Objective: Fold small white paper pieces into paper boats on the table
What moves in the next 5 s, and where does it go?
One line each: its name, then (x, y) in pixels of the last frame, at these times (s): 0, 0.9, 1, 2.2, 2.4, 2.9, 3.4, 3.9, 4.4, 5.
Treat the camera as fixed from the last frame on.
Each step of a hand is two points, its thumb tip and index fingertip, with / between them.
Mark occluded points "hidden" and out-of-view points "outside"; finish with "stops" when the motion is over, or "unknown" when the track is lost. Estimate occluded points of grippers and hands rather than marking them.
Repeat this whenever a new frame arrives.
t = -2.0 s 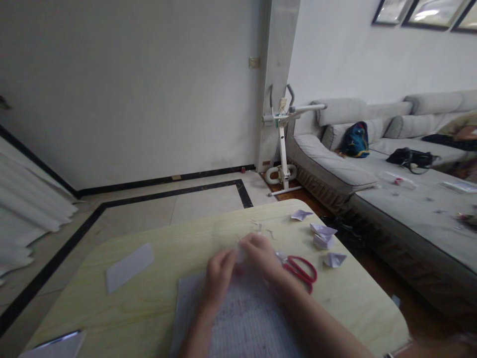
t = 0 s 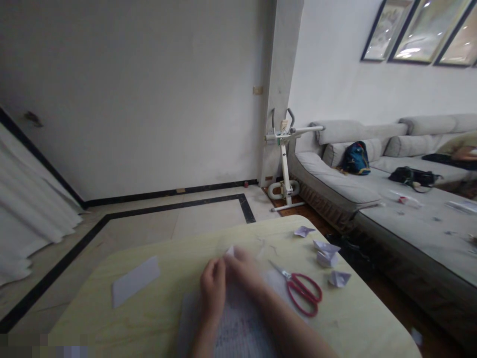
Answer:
small folded white paper piece: (230, 254) (229, 261) (230, 260) (226, 261) (227, 259) (224, 260) (227, 264) (223, 260) stops

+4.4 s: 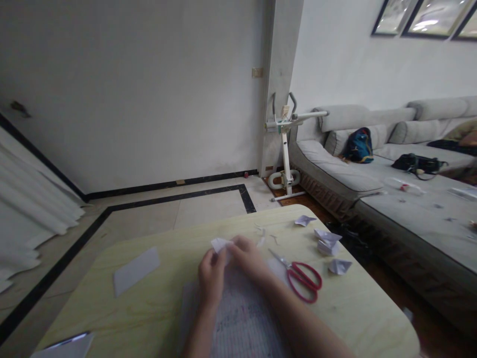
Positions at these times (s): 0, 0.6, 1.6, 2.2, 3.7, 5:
small folded white paper piece: (221, 246) (222, 247) (223, 251) (224, 252) (225, 259) (225, 253)

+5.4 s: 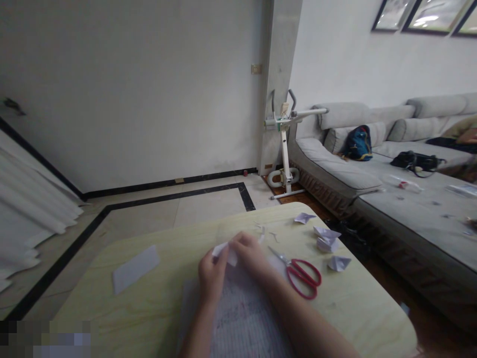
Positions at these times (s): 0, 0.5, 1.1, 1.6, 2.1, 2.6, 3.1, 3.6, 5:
small folded white paper piece: (226, 252) (228, 253) (219, 247) (219, 242) (221, 242) (225, 240) stops
left hand: (228, 247)/(228, 250) (228, 249)/(231, 251) (219, 247)/(221, 244) (217, 246)/(222, 243) (224, 247)/(218, 235) (223, 247)/(223, 243) (223, 247)/(223, 244) (220, 245)/(219, 242) (221, 245)/(218, 240)
right hand: (232, 244)/(235, 249) (232, 243)/(234, 247) (224, 254)/(222, 246) (227, 249)/(222, 246) (232, 243)/(230, 246) (229, 244)/(230, 242) (230, 246)/(227, 243) (231, 245)/(227, 247) (229, 242)/(226, 243)

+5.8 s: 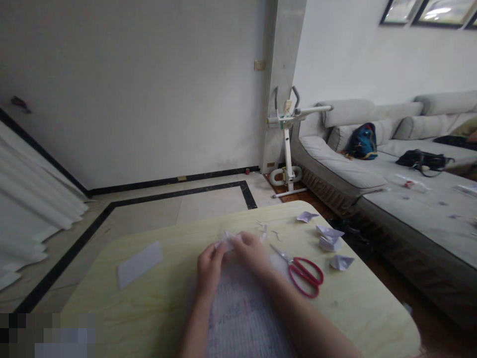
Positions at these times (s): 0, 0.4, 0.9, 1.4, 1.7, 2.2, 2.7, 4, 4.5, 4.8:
left hand: (226, 243)/(227, 253) (224, 243)/(227, 256) (227, 244)/(228, 252) (226, 244)/(227, 252) (226, 244)/(227, 251) (228, 245)/(229, 253) (228, 245)/(230, 257) (228, 245)/(228, 240) (231, 245)/(233, 244) (232, 246)/(234, 246)
right hand: (232, 238)/(235, 249) (233, 237)/(234, 248) (234, 237)/(235, 249) (234, 240)/(231, 244) (232, 244)/(230, 248) (232, 240)/(232, 248) (237, 234)/(237, 249) (233, 240)/(233, 235) (235, 237)/(234, 243) (233, 239)/(233, 245)

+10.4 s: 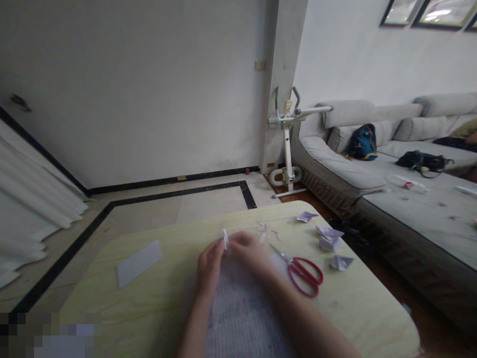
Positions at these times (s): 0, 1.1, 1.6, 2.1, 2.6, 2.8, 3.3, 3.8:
small folded white paper piece: (225, 240) (229, 246) (232, 250) (227, 245) stops
left hand: (223, 242)/(227, 240) (223, 246)/(228, 239) (232, 254)/(230, 251) (226, 244)/(226, 241) (227, 246)/(227, 244) (226, 247)/(226, 244) (224, 247)/(225, 244) (224, 245)/(221, 235)
right hand: (230, 244)/(228, 244) (231, 247)/(229, 250) (232, 254)/(233, 258) (231, 251)/(227, 243) (231, 248)/(224, 242) stops

